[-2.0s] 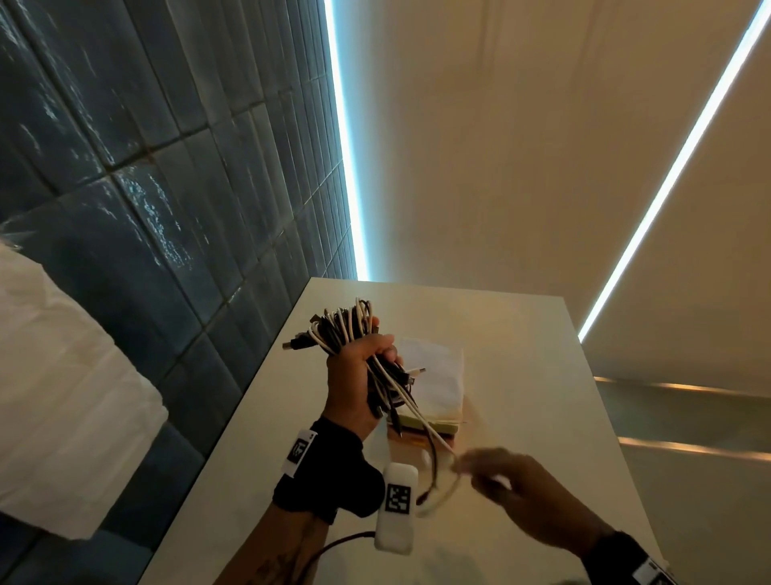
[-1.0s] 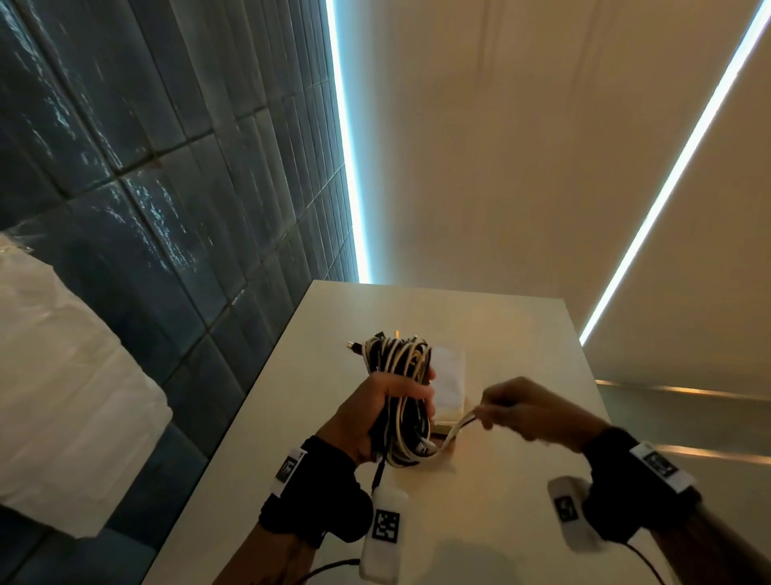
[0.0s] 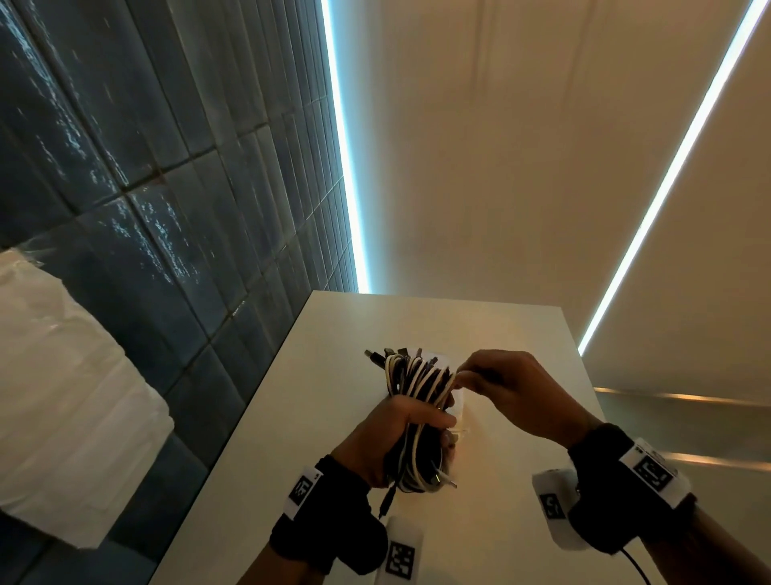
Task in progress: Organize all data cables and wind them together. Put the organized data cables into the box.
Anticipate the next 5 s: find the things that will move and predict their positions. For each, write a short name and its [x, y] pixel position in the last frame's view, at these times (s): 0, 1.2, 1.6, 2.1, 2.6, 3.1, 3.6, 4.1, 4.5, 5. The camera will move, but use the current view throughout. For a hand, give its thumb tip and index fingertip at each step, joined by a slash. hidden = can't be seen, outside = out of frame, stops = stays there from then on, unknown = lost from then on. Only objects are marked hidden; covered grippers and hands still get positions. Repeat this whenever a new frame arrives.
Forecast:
bundle of black and white data cables: [419, 422] [436, 418] [427, 433] [354, 439] [332, 450] [338, 465] [370, 461] [400, 511] [417, 484] [412, 468]
reddish-brown box drawer: [414, 438] [414, 438] [414, 438] [414, 438] [412, 440] [408, 455] stops
left hand: [451, 424]/[452, 411] [468, 439]/[467, 410] [454, 459]/[470, 424] [370, 464]/[362, 455] [348, 472]/[337, 471] [349, 489]/[343, 479] [375, 481]/[372, 473] [402, 500]/[410, 482] [406, 473]/[404, 422] [390, 493]/[391, 487]
right hand: [458, 376]/[457, 385] [425, 403]/[416, 341] [395, 409]/[404, 370] [436, 399]/[436, 409] [422, 454]/[419, 459] [414, 497]/[411, 504] [405, 529]/[403, 552] [376, 508]/[371, 514] [398, 506]/[400, 510] [394, 480]/[389, 482]

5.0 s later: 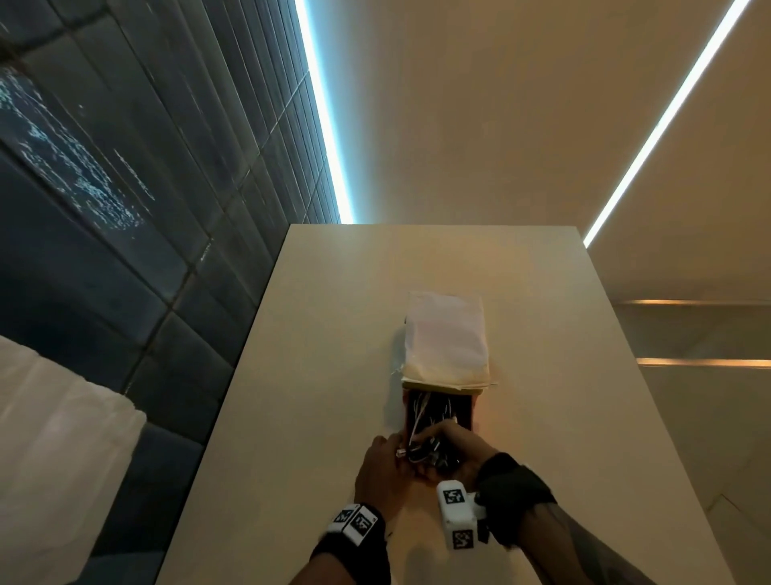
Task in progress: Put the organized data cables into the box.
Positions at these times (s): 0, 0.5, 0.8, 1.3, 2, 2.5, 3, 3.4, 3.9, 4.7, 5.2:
left hand: [410, 452]/[410, 444] [410, 459]/[406, 444] [411, 463]/[414, 455] [417, 476]/[418, 456] [415, 462]/[415, 459] [424, 474]/[425, 460] [417, 458]/[416, 451] [460, 470]/[441, 458] [439, 443]/[429, 435] [441, 462]/[428, 452] [458, 458]/[436, 449]
right hand: [417, 445]/[410, 445] [412, 427]/[436, 422] [421, 426]/[445, 416] [469, 439]/[466, 445] [463, 442]/[480, 449] [473, 477]/[472, 473] [459, 458]/[468, 462] [459, 470]/[458, 460] [452, 457]/[467, 470] [457, 425]/[480, 447] [454, 434]/[473, 452]

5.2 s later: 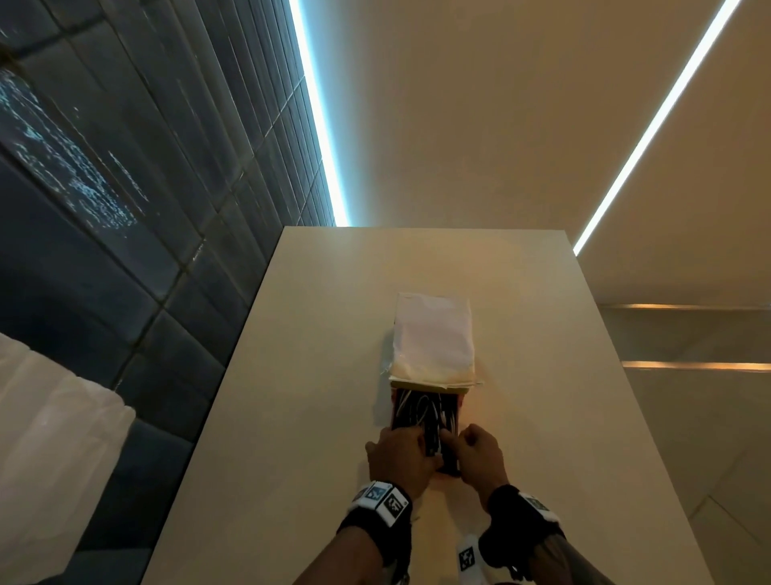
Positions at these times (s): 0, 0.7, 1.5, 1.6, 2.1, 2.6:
bundle of black and white data cables: [428, 425] [425, 430] [427, 407] [427, 408] hidden hidden
reddish-brown box drawer: [428, 434] [426, 436] [427, 416] [427, 416] [429, 407] [427, 404]
left hand: [445, 456]/[424, 447] [402, 461]/[387, 458] [401, 416]/[393, 416] [402, 415]/[391, 412] [408, 404]/[398, 396] [405, 405]/[393, 381]
right hand: [441, 432]/[460, 450] [432, 432]/[460, 453] [450, 416]/[462, 423] [450, 423]/[462, 424] [457, 403]/[464, 407] [450, 415]/[463, 389]

